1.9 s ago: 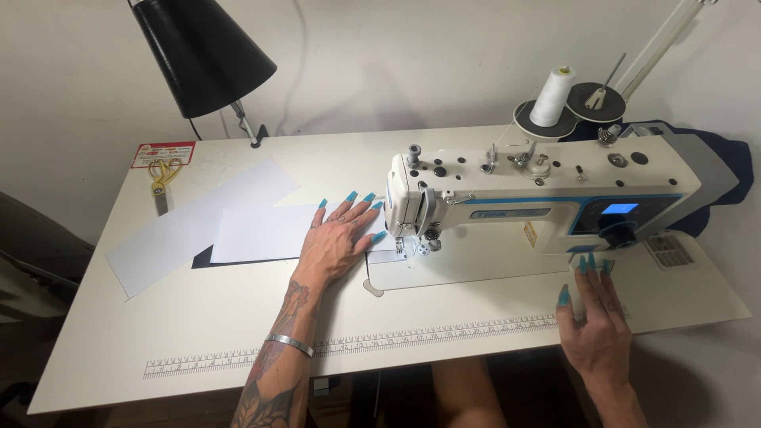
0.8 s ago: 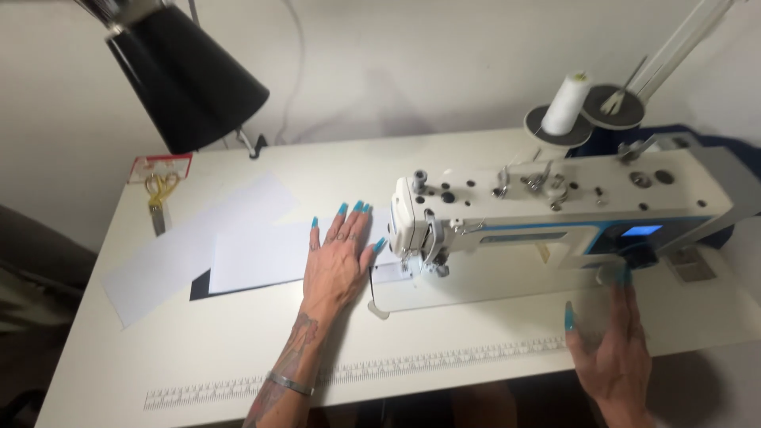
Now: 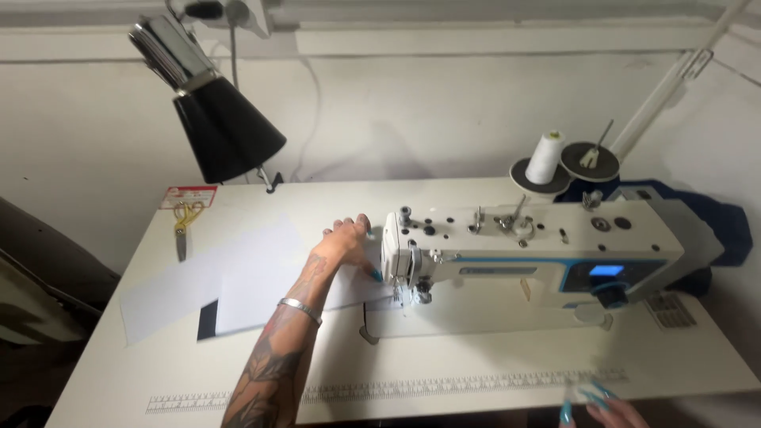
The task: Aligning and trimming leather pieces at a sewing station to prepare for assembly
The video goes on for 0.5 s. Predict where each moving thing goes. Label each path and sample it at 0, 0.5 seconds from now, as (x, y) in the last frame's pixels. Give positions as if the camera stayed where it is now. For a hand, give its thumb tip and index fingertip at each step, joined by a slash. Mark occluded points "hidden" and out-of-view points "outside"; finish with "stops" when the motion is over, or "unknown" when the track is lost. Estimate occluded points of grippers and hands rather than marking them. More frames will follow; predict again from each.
stitched black and white leather piece: (271, 294) (287, 298)
left hand: (370, 274)/(365, 224) (379, 260)/(361, 253)
right hand: (558, 385)/(582, 371) (535, 405)/(529, 382)

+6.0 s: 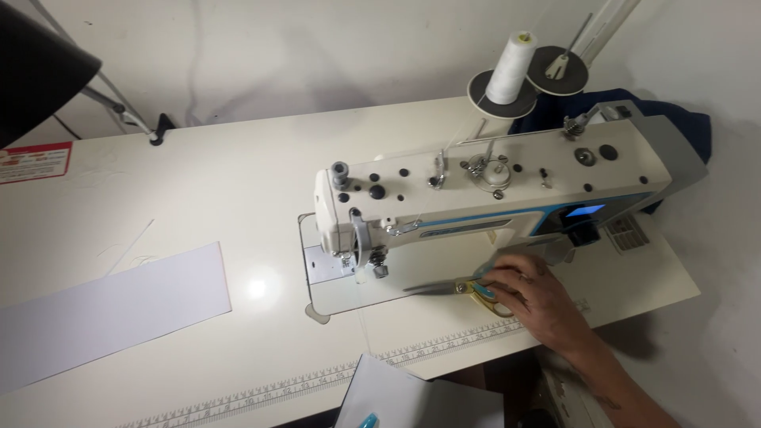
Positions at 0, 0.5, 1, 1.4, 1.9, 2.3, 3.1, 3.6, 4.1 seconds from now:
gold-handled scissors: (466, 288) (474, 283) (497, 290) (509, 296) (457, 358) (408, 373) (408, 378) (359, 387) (342, 387)
stitched black and white leather piece: hidden hidden (418, 407) (426, 427) (421, 422) (415, 420) (412, 413) (369, 418) (343, 399)
right hand: (493, 287)/(483, 274) (522, 310)/(505, 286) (541, 316)/(526, 304) (536, 330)/(544, 315) (474, 398)/(498, 373) (427, 404)/(450, 386) (420, 410)/(451, 389) (370, 419)/(401, 396) (346, 420)/(383, 402)

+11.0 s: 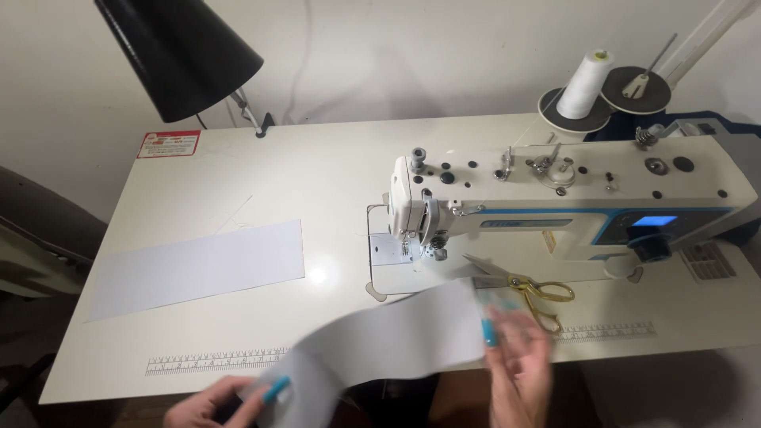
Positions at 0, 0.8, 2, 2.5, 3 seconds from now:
stitched black and white leather piece: (386, 339) (363, 339) (450, 342) (412, 387) outside
plain white leather strip: (200, 266) (200, 266) (189, 319) (232, 418) (217, 413)
left hand: (268, 376)/(262, 377) (281, 324)/(271, 305) (308, 342)/(281, 293) (177, 418)/(150, 407) outside
right hand: (488, 339)/(521, 312) (596, 347)/(604, 314) (355, 412)/(342, 402) unknown

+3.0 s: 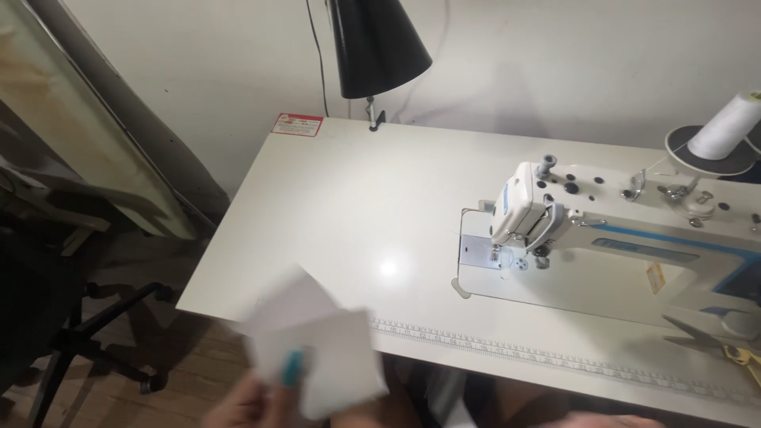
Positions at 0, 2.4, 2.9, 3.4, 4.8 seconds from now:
stitched black and white leather piece: (449, 399) outside hidden hidden hidden
plain white leather strip: (315, 345) (637, 422) (590, 405) (466, 359) hidden
left hand: (278, 354)/(280, 350) (73, 376)/(55, 374) (288, 377)/(302, 360) (451, 328)/(465, 321) unknown
right hand: outside outside/(676, 419) unknown

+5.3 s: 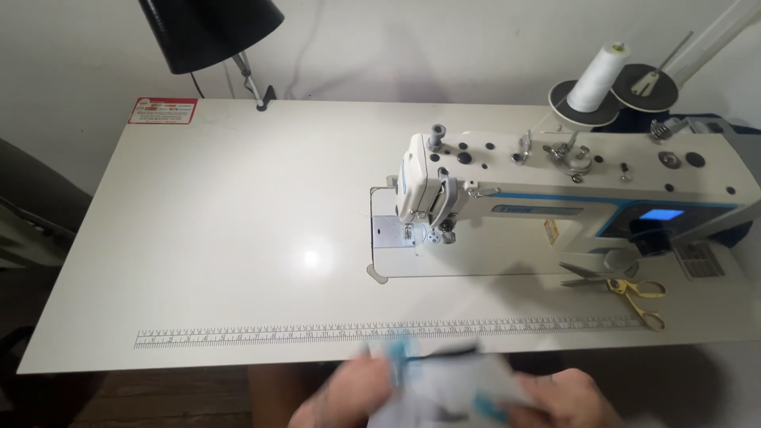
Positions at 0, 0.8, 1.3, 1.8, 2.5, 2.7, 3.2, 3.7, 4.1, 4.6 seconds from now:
stitched black and white leather piece: (446, 353) (237, 335) (200, 263) (254, 293) (266, 294) stops
plain white leather strip: (442, 395) (394, 324) (398, 311) (372, 315) (371, 307) stops
left hand: (401, 363)/(407, 321) (239, 321)/(228, 306) (310, 262)/(308, 203) (384, 355)/(397, 306) (366, 334)/(392, 307) (363, 337)/(388, 310) (369, 340)/(393, 312) (367, 340)/(392, 312) (376, 338)/(400, 309) (378, 337)/(401, 310)
right hand: (496, 402)/(487, 411) (509, 299)/(504, 292) (480, 305)/(474, 304) (468, 348)/(482, 346) (466, 340)/(479, 364) (470, 341)/(481, 365) (471, 343)/(482, 365) (510, 336)/(503, 355) (495, 340)/(482, 356) (488, 345)/(478, 364)

